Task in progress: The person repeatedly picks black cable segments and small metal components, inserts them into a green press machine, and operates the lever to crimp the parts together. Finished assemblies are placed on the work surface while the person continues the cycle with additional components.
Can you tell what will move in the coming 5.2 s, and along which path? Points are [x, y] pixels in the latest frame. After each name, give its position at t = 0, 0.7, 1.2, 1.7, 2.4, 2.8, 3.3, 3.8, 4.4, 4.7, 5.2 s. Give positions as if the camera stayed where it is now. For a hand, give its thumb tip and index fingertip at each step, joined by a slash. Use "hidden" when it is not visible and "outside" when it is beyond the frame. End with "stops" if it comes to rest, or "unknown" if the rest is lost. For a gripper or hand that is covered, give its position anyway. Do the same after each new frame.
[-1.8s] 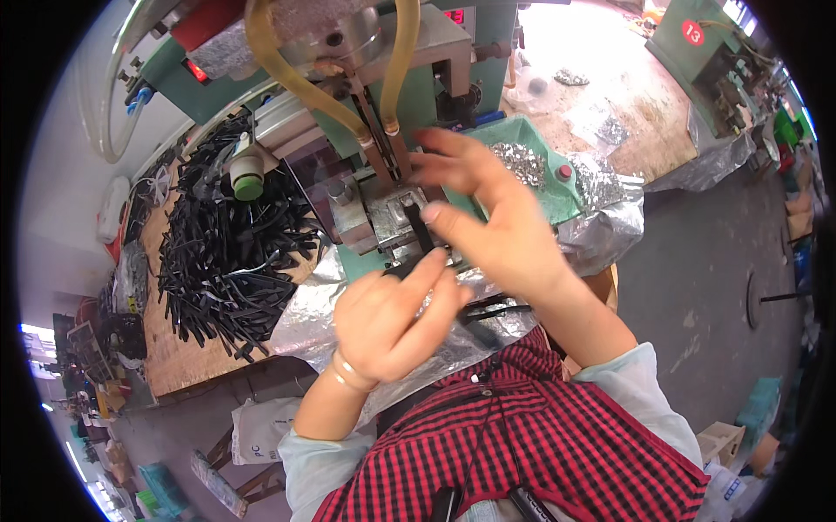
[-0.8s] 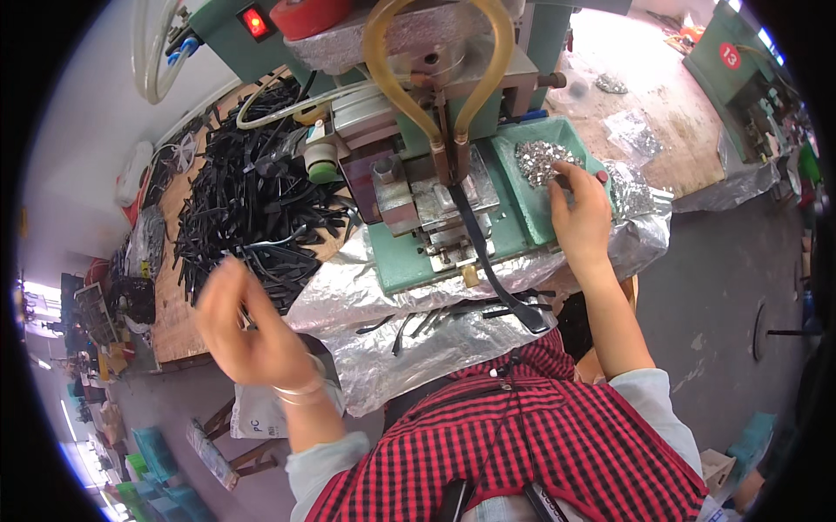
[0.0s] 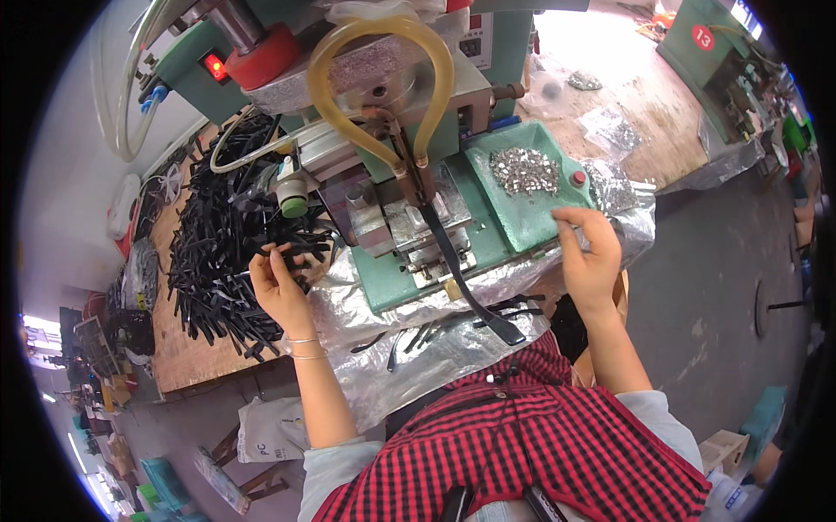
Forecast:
black plastic strip: [285, 251] [299, 326] [460, 273] [457, 276] [457, 276] [457, 276] [457, 276] hidden hidden hidden hidden
black plastic strip: hidden hidden hidden hidden hidden [290, 248] [275, 270] [459, 273] stops
left hand: [274, 251]/[277, 245] [309, 291]/[306, 281] [472, 279]/[473, 276] [430, 313]/[430, 302] [276, 224]/[275, 220] [282, 243]/[285, 247] [275, 264]/[277, 263] [468, 273]/[466, 274] [394, 327]/[386, 319] [278, 227]/[275, 215] [289, 189]/[276, 186]
right hand: [562, 225]/[559, 214] [432, 210]/[446, 147] [562, 172]/[566, 145] [533, 192]/[540, 191] [568, 207]/[566, 201] [526, 206]/[522, 197] [430, 200]/[443, 152] [563, 158]/[569, 127] [546, 195]/[552, 191] [529, 182]/[529, 173] [561, 205]/[558, 198]

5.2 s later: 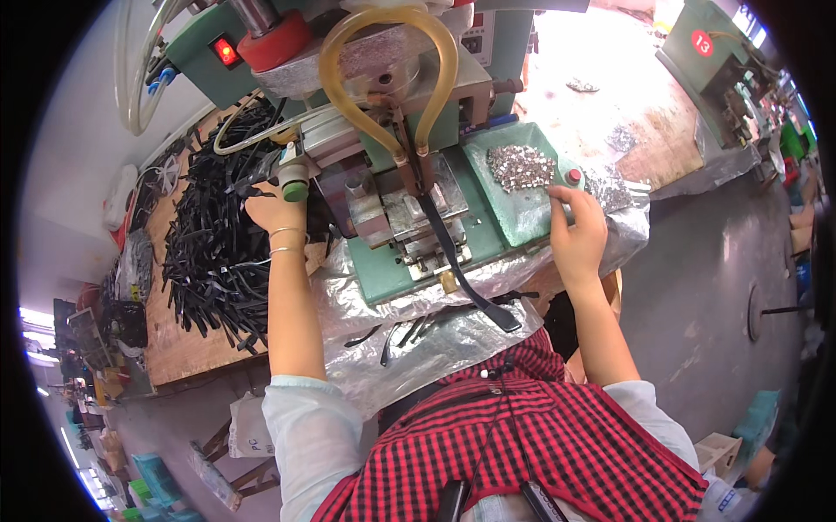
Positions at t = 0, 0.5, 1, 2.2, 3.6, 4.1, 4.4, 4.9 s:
black plastic strip: hidden [271, 207] [418, 296] [461, 265] [448, 286] [301, 296] [483, 313] [459, 305]
left hand: [284, 182]/[271, 180] [287, 201]/[275, 199] [424, 292]/[423, 282] [329, 287]/[324, 270] [441, 255]/[474, 276] [365, 282]/[381, 264] [436, 307]/[433, 290] [435, 290]/[439, 268]
right hand: [555, 201]/[552, 193] [440, 180]/[448, 146] [460, 207]/[453, 149] [533, 180]/[538, 175] [458, 164]/[453, 139] [528, 217]/[515, 198] [463, 293]/[458, 290] [447, 308]/[453, 301]

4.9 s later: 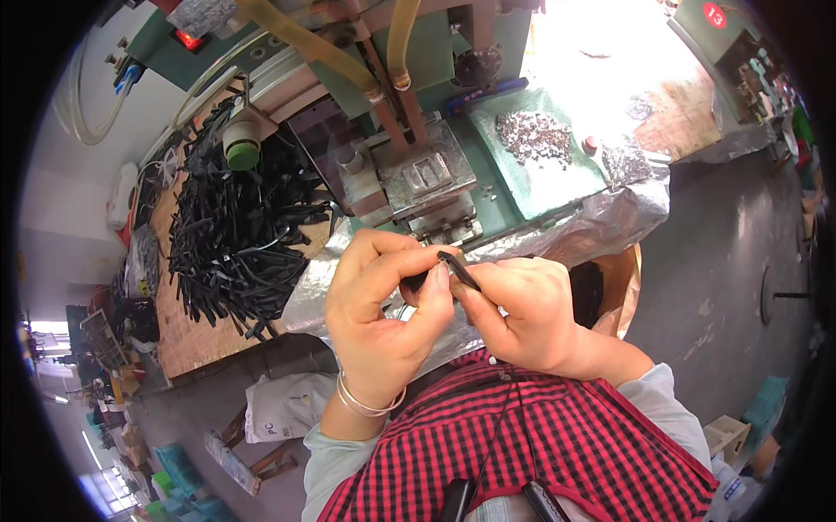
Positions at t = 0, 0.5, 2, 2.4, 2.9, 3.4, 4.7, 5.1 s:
black plastic strip: hidden hidden hidden hidden [257, 216] [222, 187] [465, 240] [465, 240]
left hand: [440, 273]/[443, 249] [439, 272]/[440, 253] [269, 213]/[254, 204] [323, 212]/[323, 201] [247, 203]/[249, 193] [237, 173]/[246, 164] [278, 246]/[271, 231] [248, 177]/[249, 164]
right hand: [455, 291]/[462, 284] [451, 295]/[459, 292] [496, 183]/[496, 176] [527, 140]/[522, 130] [470, 161]/[467, 148] [420, 164]/[437, 108] [556, 160]/[558, 160] [512, 170]/[514, 163]

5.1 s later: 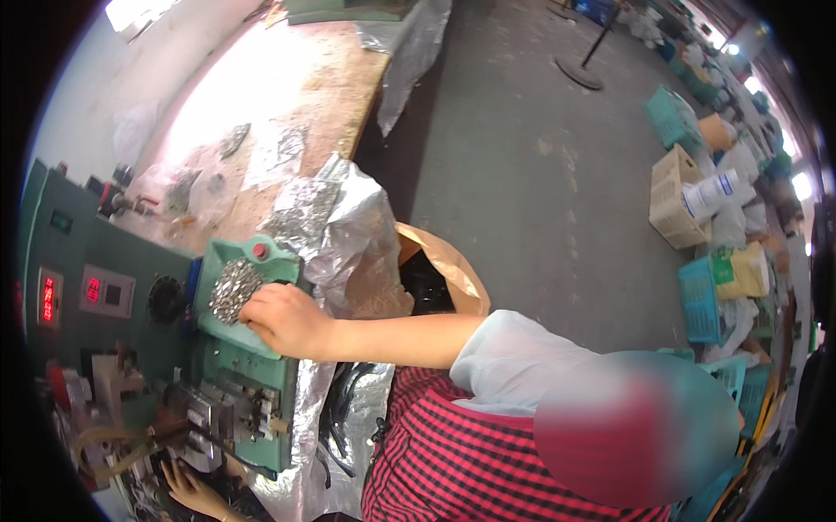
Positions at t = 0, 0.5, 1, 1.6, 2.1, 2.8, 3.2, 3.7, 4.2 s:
black plastic strip: hidden [219, 473] [211, 486] [254, 433] [252, 438] [261, 430] [261, 430] [261, 430] hidden
black plastic strip: hidden hidden hidden hidden hidden hidden hidden [180, 483] outside
left hand: [178, 472]/[170, 463] [206, 476]/[221, 479] [200, 499]/[210, 493] [262, 425]/[248, 435] [262, 434]/[245, 439] [217, 495]/[201, 501] [186, 486]/[173, 480] [192, 481]/[192, 483] outside
right hand: [250, 328]/[247, 323] [256, 312]/[247, 309] [200, 396]/[180, 373] [204, 311]/[181, 282] [116, 179]/[123, 161] [117, 166]/[124, 153] [121, 163]/[128, 151] [261, 288]/[253, 282] [256, 288]/[257, 287]

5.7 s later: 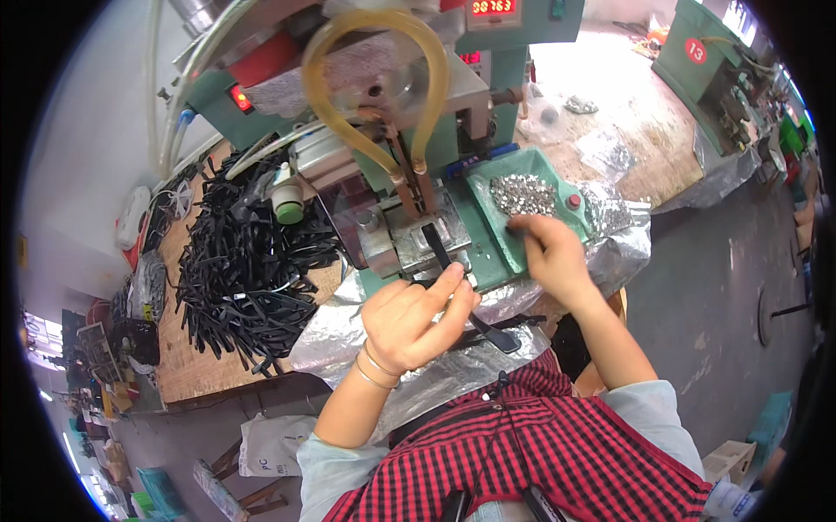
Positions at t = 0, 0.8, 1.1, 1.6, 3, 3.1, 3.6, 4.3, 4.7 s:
black plastic strip: hidden hidden hidden [261, 242] [456, 290] stops
left hand: [465, 292]/[469, 288] [306, 321]/[298, 316] [302, 251]/[301, 247] [270, 245]/[269, 244] [462, 292]/[465, 293] [458, 292]/[465, 292] [442, 325]/[442, 314] [286, 243]/[285, 237] [275, 253]/[276, 240]
right hand: [533, 228]/[519, 213] [537, 218]/[538, 214] [517, 214]/[515, 207] [524, 216]/[524, 206] [547, 222]/[533, 205] [558, 202]/[551, 185] [522, 217]/[528, 217] [534, 233]/[537, 228] [542, 224]/[542, 217]

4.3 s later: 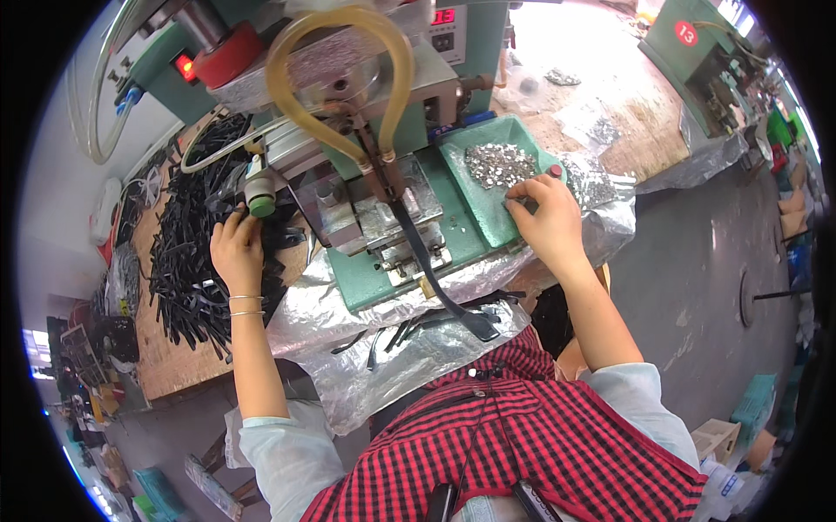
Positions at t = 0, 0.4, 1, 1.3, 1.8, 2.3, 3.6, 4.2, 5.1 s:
black plastic strip: hidden [266, 246] [215, 272] [327, 302] [426, 271] [430, 274] [430, 274] hidden hidden
black plastic strip: hidden hidden hidden hidden hidden hidden [276, 242] [427, 270] [497, 247]
left hand: [252, 223]/[250, 217] [239, 235]/[241, 222] [211, 255]/[224, 240] [358, 257]/[347, 246] [436, 259]/[435, 254] [332, 305]/[325, 298] [269, 236]/[277, 237] [439, 280]/[427, 267] [246, 346]/[242, 335]
right hand: [514, 205]/[516, 200] [522, 196]/[521, 188] [400, 194]/[417, 139] [442, 205]/[431, 156] [528, 183]/[525, 169] [517, 189]/[520, 188] [421, 185]/[419, 170] [479, 187]/[467, 156] [524, 180]/[525, 174]

